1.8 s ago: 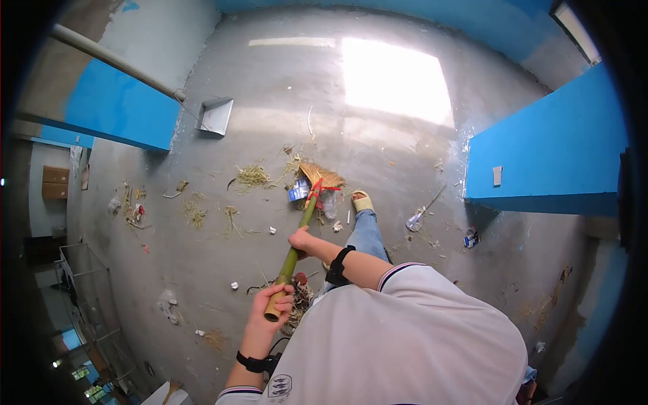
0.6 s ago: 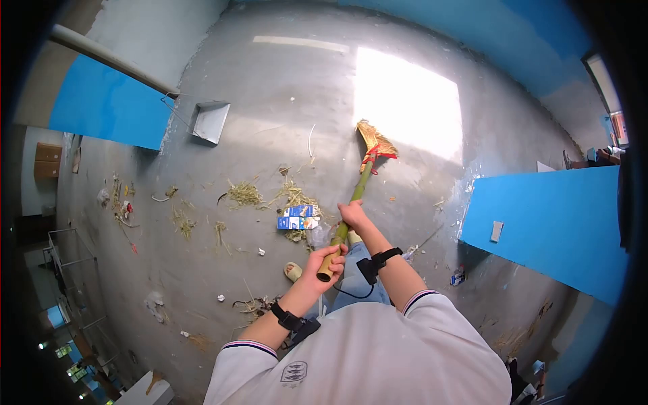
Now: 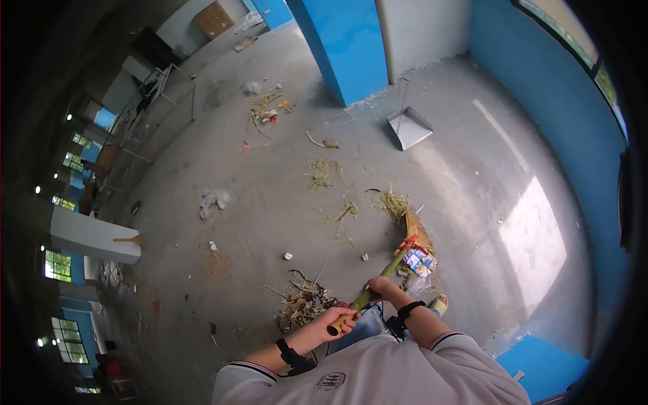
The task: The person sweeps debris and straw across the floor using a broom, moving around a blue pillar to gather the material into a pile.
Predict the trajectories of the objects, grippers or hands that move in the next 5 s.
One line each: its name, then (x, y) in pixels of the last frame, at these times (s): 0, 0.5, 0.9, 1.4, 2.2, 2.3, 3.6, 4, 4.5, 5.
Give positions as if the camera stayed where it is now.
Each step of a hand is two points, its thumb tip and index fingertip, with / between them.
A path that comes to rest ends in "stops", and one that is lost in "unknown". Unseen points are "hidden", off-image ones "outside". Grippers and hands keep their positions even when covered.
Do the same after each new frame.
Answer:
straw broom with green bamboo handle: (390, 270) (419, 242) (513, 217) (514, 223) (367, 209) (379, 198) (308, 173) (279, 136) (283, 104) (281, 95)
left hand: (354, 311)/(357, 314) (388, 291)/(386, 286) (501, 250)/(499, 247) (501, 239)/(499, 242) (314, 255)/(319, 252) (328, 242)/(332, 239) (264, 193)/(274, 199) (283, 137)/(291, 142) (292, 117)/(291, 118) (288, 107)/(291, 109)
right hand: (368, 288)/(369, 288) (402, 257)/(404, 259) (493, 232)/(494, 237) (493, 234)/(504, 239) (337, 232)/(362, 233) (351, 222)/(372, 223) (298, 190)/(308, 195) (269, 132)/(272, 137) (293, 97)/(292, 104) (273, 101)/(283, 104)

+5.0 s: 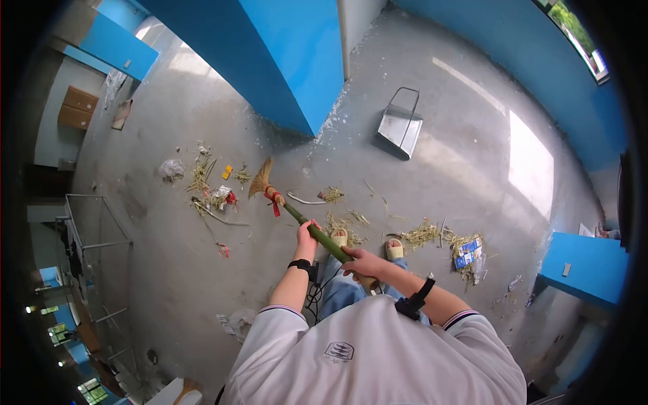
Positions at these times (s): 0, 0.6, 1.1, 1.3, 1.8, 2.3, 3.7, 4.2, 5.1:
straw broom with green bamboo handle: (299, 217) (327, 235) (436, 321) (453, 342) (438, 325) (396, 228) (476, 354) (471, 276) (481, 313)
bunch of green straw: (420, 235) (420, 235) (420, 235) (463, 299) (425, 237) (425, 237) (432, 285) (465, 296) (465, 296)
left hand: (307, 218)/(310, 217) (346, 238)/(347, 242) (439, 317)/(437, 322) (454, 337)/(449, 341) (437, 309)/(432, 310) (394, 222)/(391, 225) (466, 350)/(463, 350) (459, 271)/(456, 273) (473, 324)/(467, 326)
right hand: (344, 266)/(342, 247) (373, 289)/(368, 284) (458, 374)/(454, 375) (475, 389)/(470, 390) (470, 372)/(464, 374) (441, 273)/(438, 276) (482, 401)/(478, 396) (508, 329)/(500, 327) (494, 368)/(489, 363)

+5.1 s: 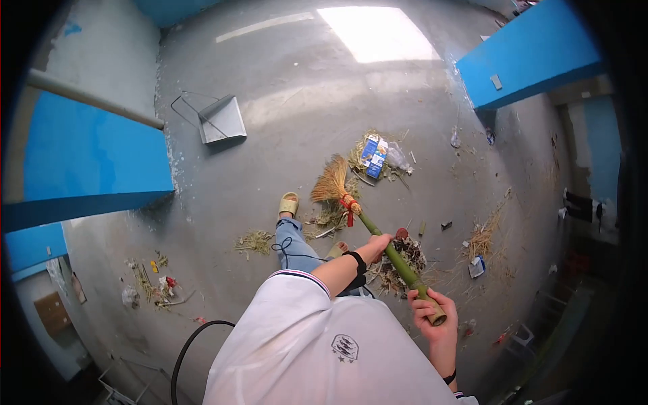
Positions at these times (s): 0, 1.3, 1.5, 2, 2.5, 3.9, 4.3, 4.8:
straw broom with green bamboo handle: (371, 228) (347, 133) (370, 157) (427, 251) (459, 208) (421, 104) (470, 169) (514, 229)
flattened blue and white carton: (374, 156) (374, 156) (374, 156) (450, 204) (415, 217) (415, 217) (415, 217) (521, 224)
clear plastic bag: (398, 157) (398, 157) (398, 157) (445, 174) (450, 169) (450, 169) (473, 139) (524, 216)
left hand: (392, 236)/(386, 243) (358, 154)/(353, 158) (382, 182)/(375, 185) (420, 273)/(414, 274) (453, 231)/(446, 233) (420, 130)/(413, 128) (459, 197)/(454, 195) (489, 251)/(485, 250)
right hand: (431, 290)/(416, 288) (402, 174)/(392, 173) (423, 213)/(413, 212) (450, 320)/(445, 316) (513, 277)/(499, 267) (489, 129)/(468, 121) (523, 209)/(510, 198) (554, 273)/(549, 255)

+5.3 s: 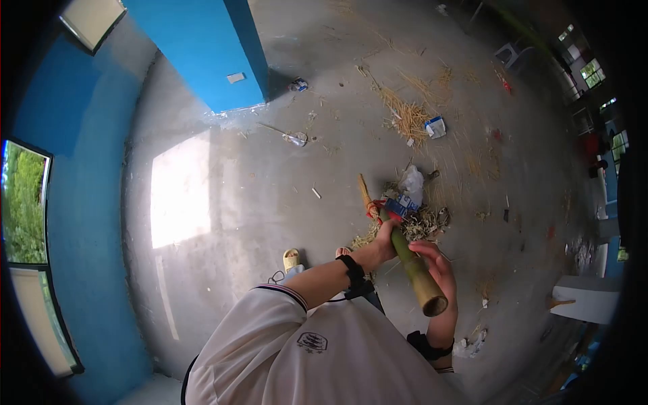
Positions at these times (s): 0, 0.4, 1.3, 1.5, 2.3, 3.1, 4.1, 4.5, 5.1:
straw broom with green bamboo handle: (388, 225) (273, 217) (227, 228) (272, 216) (377, 191) (131, 220) (259, 193) (235, 159) (142, 160)
clear plastic bag: (411, 183) (443, 181) stops
left hand: (400, 224)/(401, 230) (311, 216)/(315, 221) (253, 226)/(255, 233) (304, 218)/(302, 226) (398, 200)/(394, 201) (149, 217)/(152, 218) (301, 205)/(303, 213) (274, 171)/(278, 177) (168, 162)/(169, 166)
right hand: (443, 256)/(416, 252) (339, 251)/(321, 287) (250, 238)/(251, 243) (309, 227)/(307, 233) (450, 216)/(432, 220) (133, 214)/(135, 216) (254, 210)/(252, 217) (204, 188)/(213, 187) (140, 141)/(139, 149)

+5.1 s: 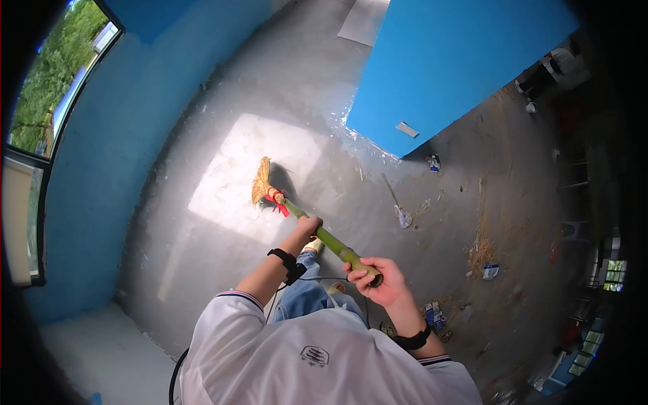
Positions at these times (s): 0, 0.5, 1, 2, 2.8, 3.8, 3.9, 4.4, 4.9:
straw broom with green bamboo handle: (302, 217) (338, 218) (426, 278) (432, 277) (341, 162) (490, 268) (487, 269) (400, 220) (428, 243)
crumpled white plastic wrapper: (403, 217) (403, 217) (430, 222) (442, 293) stops
left hand: (321, 222)/(317, 223) (360, 235)/(344, 235) (427, 304)/(418, 295) (430, 292)/(422, 291) (343, 169)/(339, 171) (483, 292)/(472, 288) (481, 292)/(472, 289) (402, 230)/(387, 228) (430, 254)/(416, 254)
right hand: (365, 260)/(348, 258) (400, 266)/(388, 260) (457, 344)/(451, 336) (454, 351)/(447, 342) (383, 199)/(377, 194) (511, 298)/(506, 295) (507, 306)/(503, 302) (468, 273)/(456, 264) (476, 290)/(467, 282)

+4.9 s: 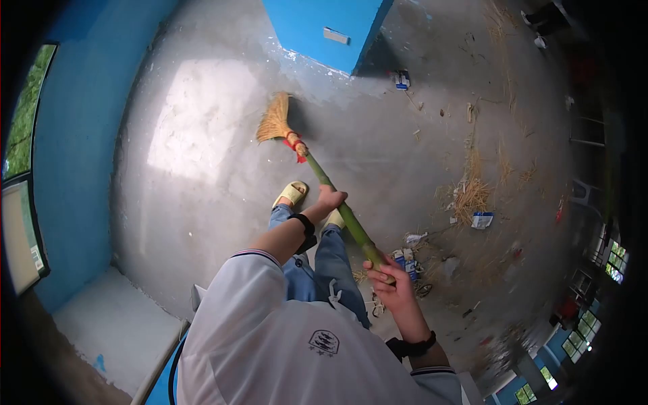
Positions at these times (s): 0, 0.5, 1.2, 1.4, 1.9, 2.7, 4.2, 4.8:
straw broom with green bamboo handle: (323, 179) (432, 282) (367, 143) (299, 81) (355, 93) (503, 244) (498, 240) (517, 267)
left hand: (345, 195)/(329, 192) (420, 303)/(419, 299) (382, 165)/(373, 166) (322, 106)/(318, 108) (384, 130)/(372, 136) (484, 267)/(476, 260) (479, 270)/(476, 267) (491, 281)/(488, 280)
right hand: (384, 268)/(374, 250) (435, 375)/(431, 362) (455, 256)/(435, 234) (385, 131)/(362, 121) (444, 160)/(426, 154) (517, 341)/(511, 325) (513, 312)/(507, 305) (530, 344)/(527, 330)

